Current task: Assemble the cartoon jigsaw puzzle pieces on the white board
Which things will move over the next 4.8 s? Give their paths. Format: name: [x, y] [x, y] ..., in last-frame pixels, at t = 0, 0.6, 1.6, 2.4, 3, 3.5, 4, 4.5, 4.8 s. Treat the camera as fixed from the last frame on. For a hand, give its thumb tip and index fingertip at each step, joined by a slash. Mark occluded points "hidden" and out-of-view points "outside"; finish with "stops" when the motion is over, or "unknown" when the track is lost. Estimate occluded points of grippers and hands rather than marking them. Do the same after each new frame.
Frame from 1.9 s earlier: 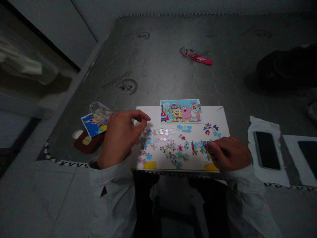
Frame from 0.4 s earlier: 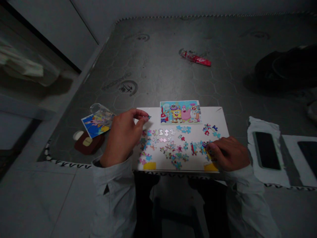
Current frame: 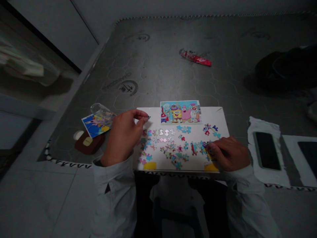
light blue jigsaw piece: [149, 118] [154, 122] stops
light blue jigsaw piece: [179, 128] [179, 128] [180, 128] [201, 140] [200, 140] [201, 137] [203, 138] [203, 140] [204, 141]
left hand: [145, 118]/[147, 118] [152, 122]/[151, 122] [176, 130]/[176, 127] [195, 137]/[197, 137] [194, 136]/[195, 138] [195, 134]/[197, 135] [198, 135]/[199, 136] [199, 136]/[200, 137] [198, 136]/[199, 134]

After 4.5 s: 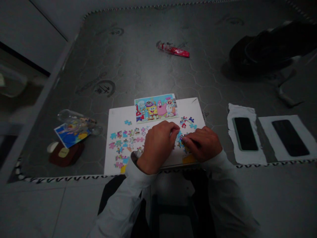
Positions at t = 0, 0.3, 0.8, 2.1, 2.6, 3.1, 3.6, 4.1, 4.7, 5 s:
light blue jigsaw piece: hidden hidden hidden [161, 125] [158, 126] [157, 126] [151, 125] [161, 128] [175, 133] [175, 134]
left hand: [176, 130]/[178, 131] [175, 131]/[177, 128] [176, 131]/[177, 130] [155, 125]/[158, 121] [156, 128]/[157, 124] [158, 128]/[156, 125] [153, 127]/[151, 125] [158, 129]/[159, 127] [173, 132]/[174, 131] [172, 132]/[173, 131]

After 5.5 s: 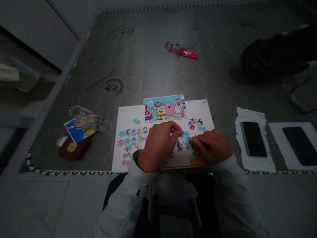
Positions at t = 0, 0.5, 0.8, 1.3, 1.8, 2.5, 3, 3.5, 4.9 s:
left hand: [180, 132]/[180, 133] [180, 133]/[181, 134] [180, 133]/[180, 134] [181, 134]/[180, 135] [180, 133]/[179, 136] [183, 135]/[179, 135] [182, 135]/[179, 134] [179, 132]/[179, 135] [132, 135]/[135, 132]
right hand: [192, 140]/[194, 146] [192, 139]/[194, 146] [192, 140]/[194, 146] [193, 142]/[195, 148] [193, 142]/[197, 151] [193, 141]/[196, 150] [194, 141]/[196, 149] [194, 142]/[192, 146] [195, 140]/[189, 135]

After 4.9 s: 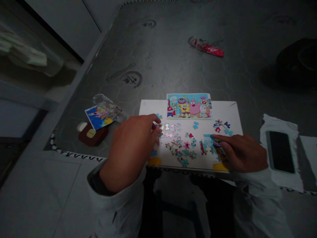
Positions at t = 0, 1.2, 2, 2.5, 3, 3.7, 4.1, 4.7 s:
left hand: [155, 129]/[158, 126] [191, 141]/[196, 141] [186, 141]/[188, 137] [190, 141]/[193, 140] [199, 132]/[200, 135] [189, 138]/[193, 137] [189, 138]/[193, 138] [189, 135]/[190, 137]

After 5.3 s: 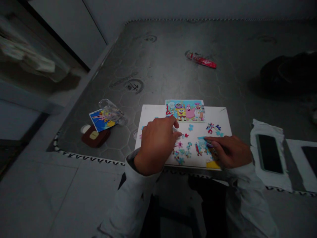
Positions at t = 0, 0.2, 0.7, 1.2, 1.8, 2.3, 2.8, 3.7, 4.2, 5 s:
left hand: [178, 133]/[176, 129] [178, 133]/[175, 128] [170, 137]/[167, 134] [145, 175]/[140, 175] [154, 184]/[153, 185] [155, 192]/[154, 191] [157, 214]/[153, 209] [183, 193]/[179, 192] [184, 185]/[181, 186] [184, 188]/[181, 190]
right hand: [211, 143]/[205, 140] [212, 142]/[206, 139] [227, 140]/[214, 139] [242, 164]/[223, 159] [240, 179]/[220, 173] [220, 180]/[212, 182] [226, 190]/[219, 188] [237, 195]/[226, 196] [232, 187]/[225, 183] [220, 178]/[217, 182]

